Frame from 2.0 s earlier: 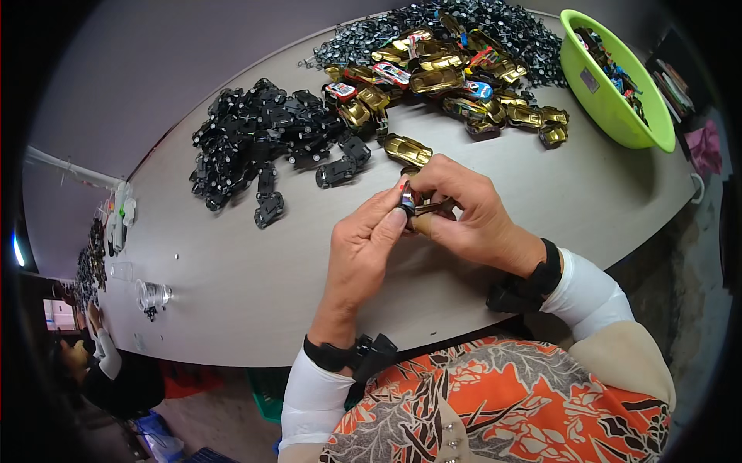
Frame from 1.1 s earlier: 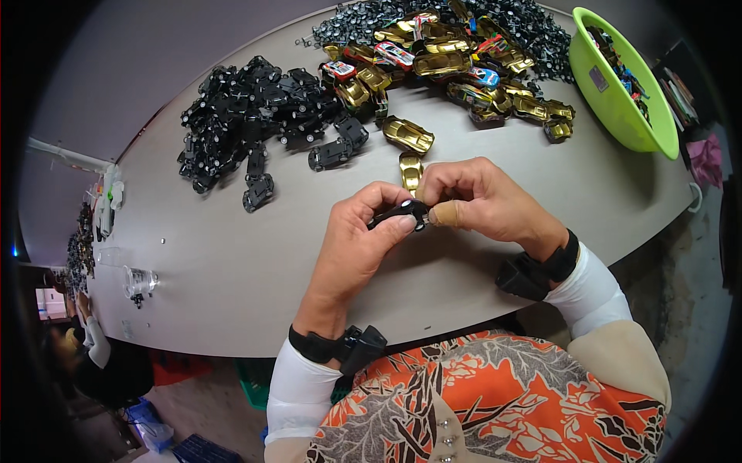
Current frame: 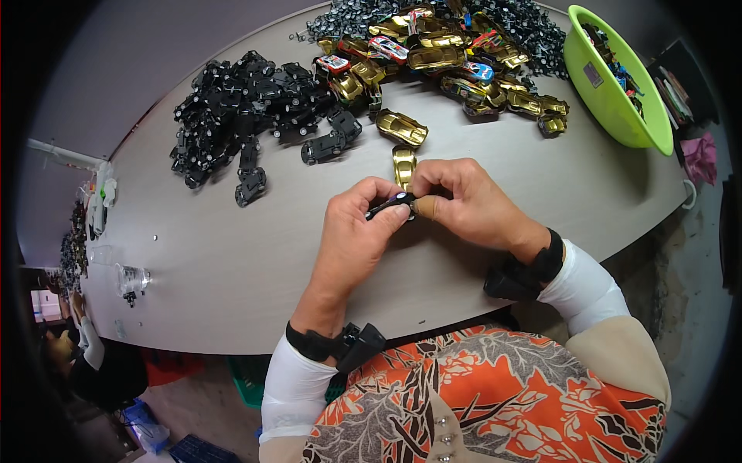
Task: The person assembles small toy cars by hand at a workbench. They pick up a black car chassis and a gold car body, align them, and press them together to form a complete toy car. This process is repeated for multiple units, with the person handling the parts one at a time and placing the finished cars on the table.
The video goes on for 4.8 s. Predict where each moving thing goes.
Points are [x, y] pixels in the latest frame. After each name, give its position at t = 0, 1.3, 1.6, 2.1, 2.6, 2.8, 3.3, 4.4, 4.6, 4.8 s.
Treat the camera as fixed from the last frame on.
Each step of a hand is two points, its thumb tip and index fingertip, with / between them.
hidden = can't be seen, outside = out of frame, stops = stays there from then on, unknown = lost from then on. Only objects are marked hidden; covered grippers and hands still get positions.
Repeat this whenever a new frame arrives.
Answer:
small toy car with black chassis: [394, 206] [407, 211] [404, 215] [347, 314] hidden hidden hidden hidden hidden hidden
gold car body with purple multicolor paint: hidden hidden hidden hidden [413, 131] [426, 139] [420, 179] [449, 149] [431, 146] [432, 143]
black car chassis: [323, 148] [323, 148] [323, 148] [323, 148] [323, 148] [323, 148] [323, 148] [318, 153] [317, 154] [383, 158]
left hand: [404, 211]/[402, 204] [414, 220]/[417, 208] [418, 222]/[418, 211] [350, 317]/[354, 309] [306, 374]/[298, 353] [359, 238]/[357, 217] [403, 177]/[407, 169] [327, 163]/[323, 151] [343, 161]/[330, 132] [378, 165]/[384, 135]
right hand: [420, 204]/[422, 205] [437, 211]/[434, 207] [428, 216]/[430, 210] [420, 203]/[416, 195] [431, 128]/[431, 116] [444, 135]/[444, 126] [454, 131]/[449, 123] [461, 157]/[458, 145] [446, 155]/[444, 146] [445, 164]/[437, 147]

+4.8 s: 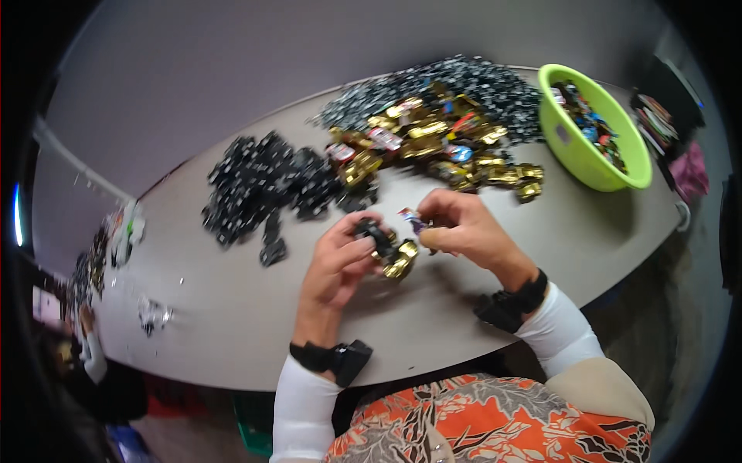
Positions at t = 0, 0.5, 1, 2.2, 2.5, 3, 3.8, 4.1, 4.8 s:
gold car body with purple multicolor paint: [413, 221] [389, 241] [387, 236] [394, 235] [394, 239] [395, 244] [408, 265] [396, 252] [400, 260]
black car chassis: [373, 236] [365, 239] [388, 258] [385, 246] [387, 247] [392, 259] [402, 279] [386, 263] [393, 268]
left hand: [370, 241]/[376, 216] [375, 252]/[361, 230] [382, 255]/[383, 233] [395, 257]/[390, 223] [396, 255]/[397, 222] [394, 250]/[400, 229] [402, 267]/[418, 257] [408, 278]/[398, 253] [414, 282]/[404, 269]
right hand: [423, 238]/[417, 224] [398, 261]/[393, 242] [402, 253]/[398, 235] [409, 254]/[399, 226] [410, 258]/[397, 236] [406, 259]/[399, 245] [416, 265]/[418, 240] [427, 255]/[426, 249] [420, 266]/[416, 262]

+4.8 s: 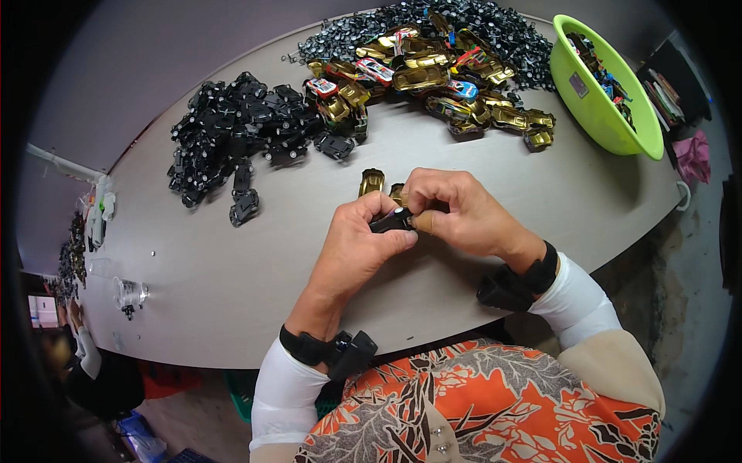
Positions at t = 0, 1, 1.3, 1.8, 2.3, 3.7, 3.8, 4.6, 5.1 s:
gold car body with green and red paint: [398, 191] [398, 191] [398, 191] [398, 191] [398, 191] [411, 189] [410, 188] [405, 186] [399, 232]
gold car body with purple multicolor paint: [398, 211] [395, 196] [402, 212] [394, 222] [362, 292] hidden hidden hidden hidden
black car chassis: [391, 221] [389, 221] [400, 222] [388, 231] [352, 301] hidden hidden hidden hidden
black car chassis: [242, 177] [242, 177] [242, 177] [242, 177] [242, 177] [370, 204] [373, 206] [378, 216] [364, 202]
left hand: [415, 237]/[402, 222] [402, 213]/[402, 192] [411, 232]/[415, 215] [407, 239]/[407, 224] [358, 306]/[361, 278] [374, 209]/[369, 186] [380, 210]/[374, 184] [398, 224]/[383, 184] [378, 217]/[368, 171]
right hand: [421, 218]/[417, 214] [435, 206]/[425, 197] [424, 220]/[425, 213] [414, 230]/[416, 224] [430, 195]/[425, 186] [408, 211]/[409, 178] [407, 206]/[409, 174] [413, 214]/[411, 187] [408, 246]/[391, 210]

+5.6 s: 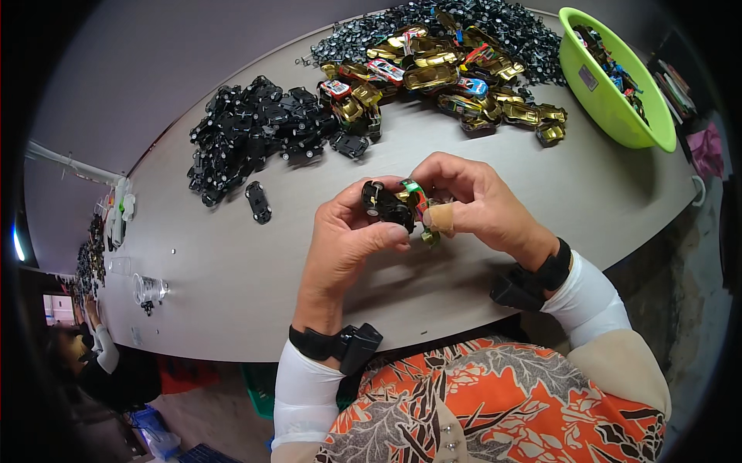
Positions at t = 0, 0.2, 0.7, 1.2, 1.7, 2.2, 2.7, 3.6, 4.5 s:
gold car body with green and red paint: [421, 208] [419, 200] [419, 186] [405, 200] [406, 200] [408, 211] [413, 211] [398, 207] [399, 201]
black car chassis: [388, 205] [379, 204] [388, 205] [395, 205] [401, 208] [395, 214] [399, 225] [392, 220] [392, 214]
left hand: [404, 229]/[401, 184] [393, 221]/[390, 182] [395, 223]/[386, 177] [411, 222]/[404, 175] [416, 222]/[410, 180] [412, 241]/[407, 200] [412, 233]/[417, 225] [400, 220]/[402, 202] [405, 223]/[403, 200]
right hand: [427, 217]/[411, 192] [428, 210]/[418, 176] [426, 207]/[427, 172] [424, 216]/[412, 182] [415, 219]/[407, 195] [434, 204]/[435, 202] [435, 226]/[439, 223] [426, 217]/[420, 209] [443, 213]/[437, 204]

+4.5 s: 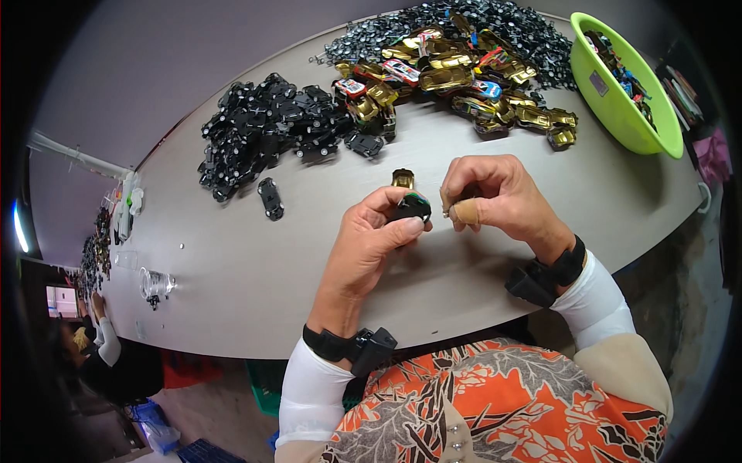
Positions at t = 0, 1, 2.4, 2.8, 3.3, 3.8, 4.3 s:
gold car body with red and white paint: [402, 179] [402, 179] [425, 173] [413, 194] [445, 165] [399, 201] [417, 188]
gold car body with green and red paint: [415, 200] [409, 237] hidden hidden hidden hidden hidden
black car chassis: [408, 213] [407, 245] hidden hidden hidden hidden hidden
black car chassis: [271, 198] [271, 198] [394, 183] [380, 195] [409, 200] [410, 208] [412, 180]
left hand: [421, 222]/[418, 200] [418, 253]/[417, 242] [416, 176]/[411, 156] [398, 184]/[394, 164] [401, 175]/[424, 163] [420, 171]/[426, 174] [423, 170]/[409, 143]
right hand: [458, 213]/[453, 205] [433, 240]/[431, 235] [440, 178]/[431, 164] [439, 186]/[429, 163] [449, 173]/[443, 153] [445, 194]/[432, 179] [452, 167]/[445, 150]

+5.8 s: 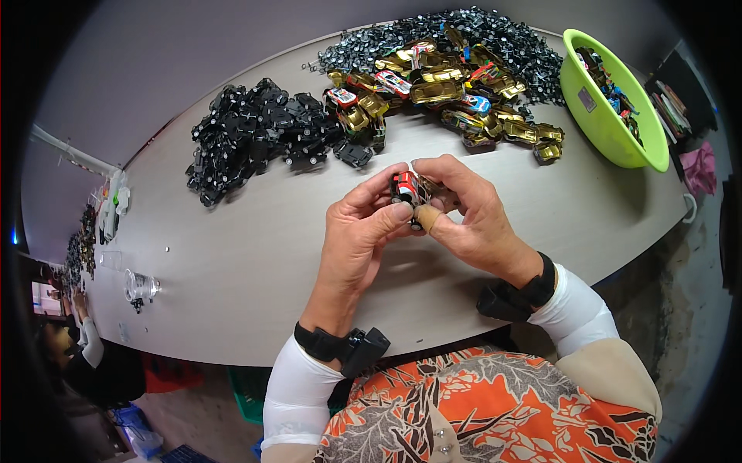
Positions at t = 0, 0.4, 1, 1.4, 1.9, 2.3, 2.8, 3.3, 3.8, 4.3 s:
gold car body with red and white paint: [407, 189] [410, 196] [414, 202] [414, 202] [417, 224] [428, 206] [394, 236] [388, 220] [405, 214] [413, 225]
black car chassis: [402, 203] [403, 200] [407, 210] [402, 215] [413, 232] [415, 221] [410, 222] [404, 218] [414, 206] [426, 227]
left hand: [409, 205]/[404, 165] [410, 206]/[408, 165] [411, 210]/[410, 172] [413, 224]/[413, 209] [429, 240]/[424, 238] [426, 233]/[419, 196] [435, 244]/[420, 204] [429, 227]/[412, 221] [422, 229]/[417, 193] [416, 224]/[415, 182]
right hand: [423, 208]/[409, 173] [423, 211]/[412, 186] [422, 215]/[417, 190] [451, 206]/[448, 205] [437, 228]/[434, 225] [437, 210]/[433, 201] [438, 205]/[429, 197] [422, 238]/[415, 213] [435, 221]/[432, 203] [437, 214]/[435, 202]

